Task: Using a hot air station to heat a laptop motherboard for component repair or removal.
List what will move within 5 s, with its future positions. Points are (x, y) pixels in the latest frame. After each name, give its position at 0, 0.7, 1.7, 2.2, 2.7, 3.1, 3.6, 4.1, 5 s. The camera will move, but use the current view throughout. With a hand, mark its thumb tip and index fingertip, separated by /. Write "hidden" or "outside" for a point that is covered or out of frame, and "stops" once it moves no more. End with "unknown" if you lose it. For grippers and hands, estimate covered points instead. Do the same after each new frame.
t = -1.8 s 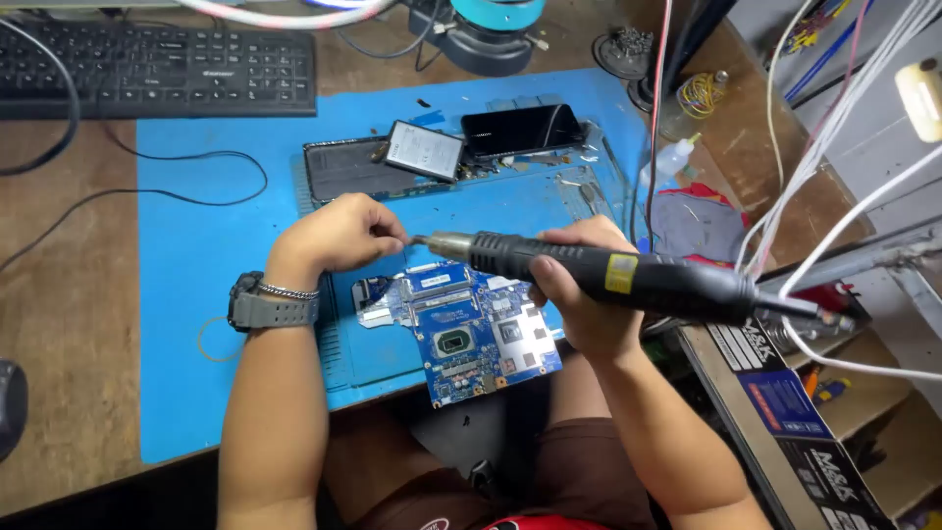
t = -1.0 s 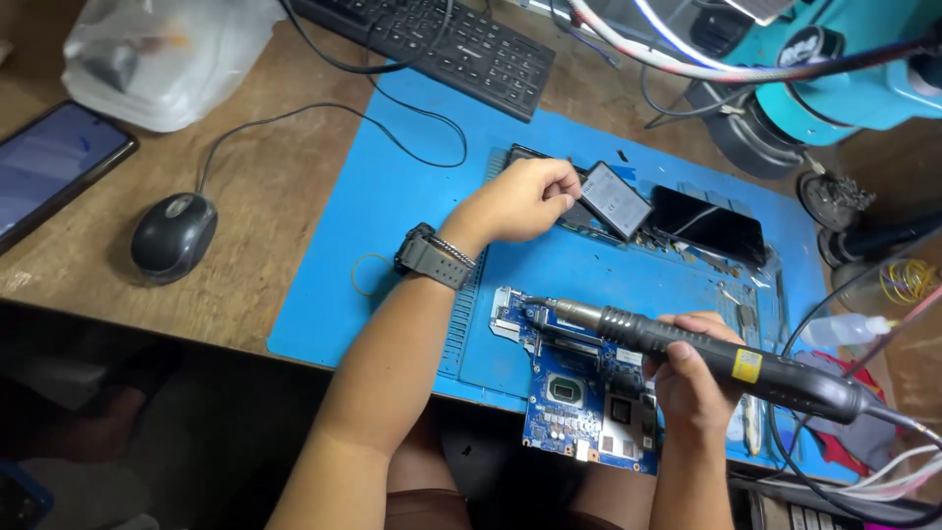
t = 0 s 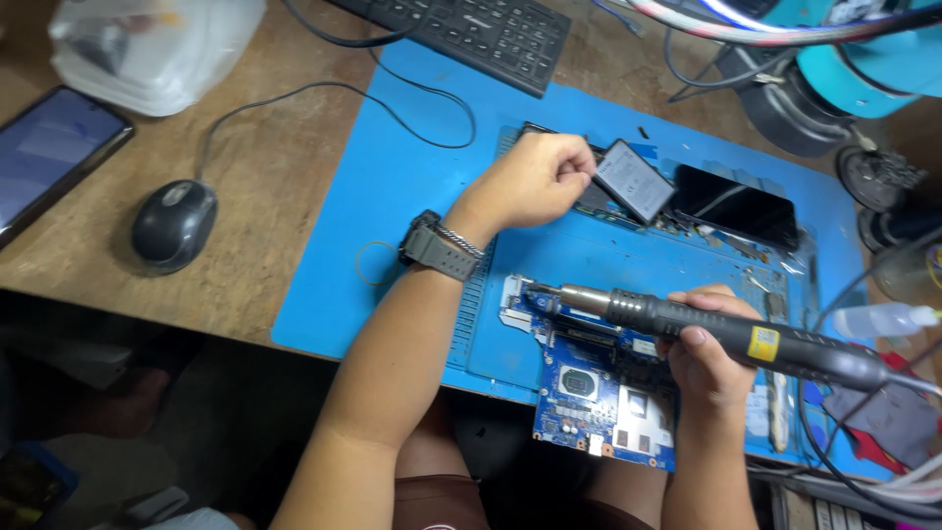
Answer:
black hot air gun with yellow label: (714, 331) (722, 335) (723, 335) (715, 334) (714, 335) (719, 339) (717, 342) (705, 346) (694, 345)
right hand: (691, 334)/(698, 303) (696, 335)/(701, 304) (699, 338)/(708, 309) (690, 336)/(700, 309) (687, 338)/(698, 309) (694, 342)/(700, 315) (692, 347)/(695, 317) (666, 359)/(680, 325) (649, 360)/(667, 322)

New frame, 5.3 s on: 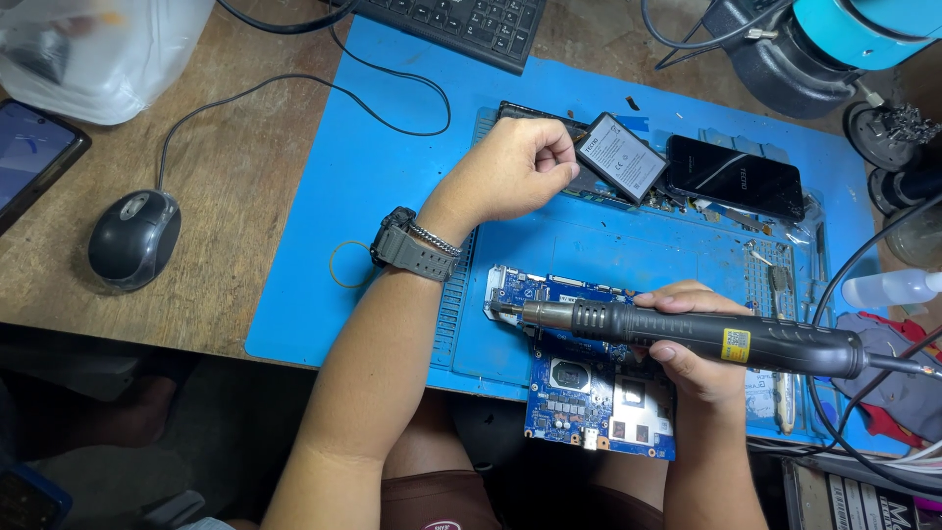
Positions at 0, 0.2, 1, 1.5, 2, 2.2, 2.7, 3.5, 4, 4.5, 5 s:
black hot air gun with yellow label: (687, 336) (687, 336) (694, 318) (705, 322) (725, 330) (727, 330) (736, 333) (733, 335) (743, 340) (753, 344) (755, 346)
right hand: (648, 352)/(664, 310) (650, 353)/(665, 312) (650, 328)/(673, 293) (671, 329)/(687, 298) (699, 331)/(711, 306) (704, 336)/(707, 305) (714, 339)/(715, 309) (710, 342)/(711, 309) (718, 345)/(719, 314) (729, 349)/(728, 320) (731, 354)/(727, 323)

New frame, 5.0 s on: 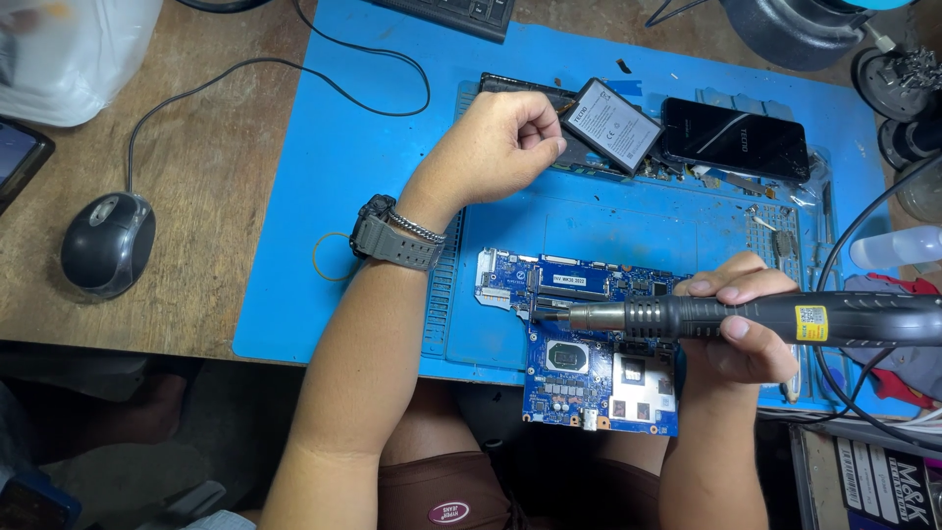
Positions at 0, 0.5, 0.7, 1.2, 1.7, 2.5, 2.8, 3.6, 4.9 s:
black hot air gun with yellow label: (757, 319) (755, 317) (753, 315) (755, 315) (753, 311) (749, 309) (749, 308) (740, 307) (711, 305)
right hand: (731, 329)/(727, 296) (730, 325)/(728, 294) (727, 320)/(728, 290) (731, 319)/(732, 291) (729, 315)/(732, 288) (723, 314)/(728, 286) (724, 311)/(728, 286) (709, 311)/(720, 284) (679, 311)/(691, 280)

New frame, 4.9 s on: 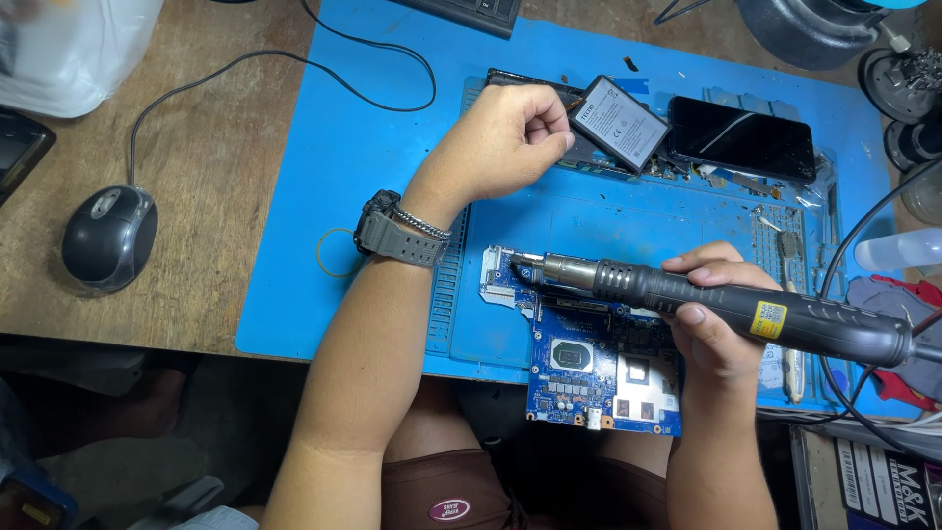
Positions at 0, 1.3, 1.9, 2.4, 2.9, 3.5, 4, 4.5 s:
black hot air gun with yellow label: (718, 305) (697, 293) (713, 302) (713, 303) (716, 303) (710, 302) (712, 300) (729, 303)
right hand: (686, 311)/(698, 279) (675, 312)/(677, 269) (692, 315)/(693, 275) (693, 317)/(694, 277) (695, 316)/(697, 276) (688, 317)/(691, 276) (691, 312)/(691, 274) (707, 318)/(708, 276)

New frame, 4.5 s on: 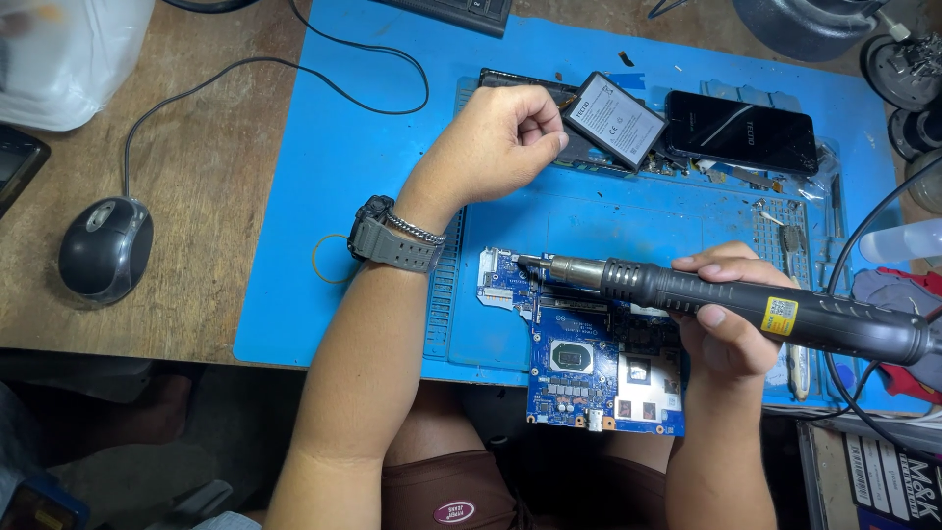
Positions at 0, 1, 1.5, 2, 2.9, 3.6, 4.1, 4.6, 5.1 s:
black hot air gun with yellow label: (729, 302) (709, 303) (701, 303) (703, 307) (702, 311) (718, 309) (726, 304) (753, 250) (760, 253)
left hand: (562, 137)/(559, 150) (554, 137)/(554, 154) (553, 136)/(553, 152) (557, 135)/(555, 152) (562, 135)/(557, 150) (562, 137)/(561, 148) (557, 139)/(559, 146) (551, 196)/(554, 171) (469, 258)/(471, 129)
right hand: (707, 317)/(707, 275) (690, 319)/(689, 277) (683, 322)/(678, 280) (684, 324)/(679, 282) (682, 327)/(677, 284) (695, 319)/(692, 284) (703, 317)/(709, 284) (730, 269)/(725, 226) (735, 269)/(734, 225)

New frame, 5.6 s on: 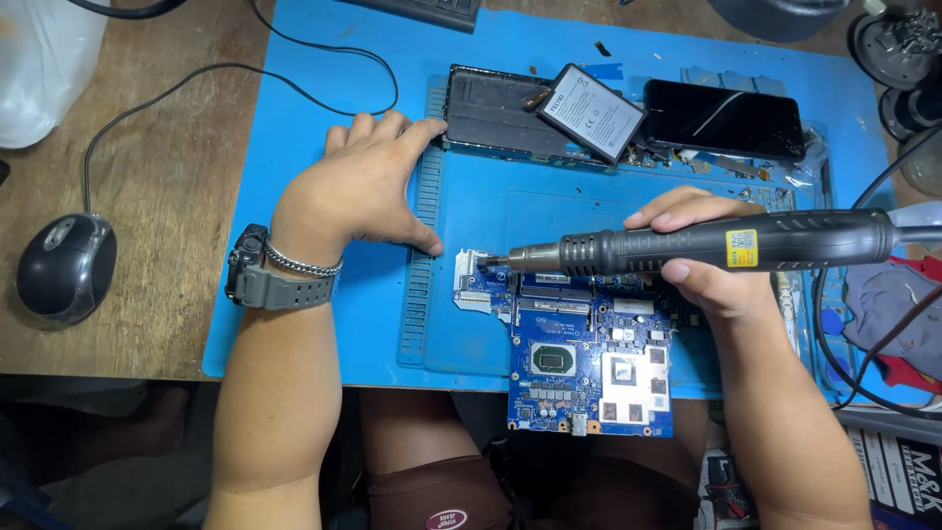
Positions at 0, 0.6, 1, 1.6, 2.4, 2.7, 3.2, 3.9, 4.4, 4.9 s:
black hot air gun with yellow label: (692, 247) (703, 240) (712, 240) (746, 239) (749, 258) (746, 255) (737, 263) stops
left hand: (441, 258)/(443, 123) (460, 267)/(441, 126) stops
right hand: (667, 269)/(659, 227) (677, 262)/(670, 219) (683, 259)/(678, 219) (721, 258)/(712, 218) (728, 284)/(709, 240) (718, 277)/(707, 236) (710, 287)/(699, 246) (717, 291)/(702, 251) (713, 289)/(700, 249) (709, 296)/(694, 255)

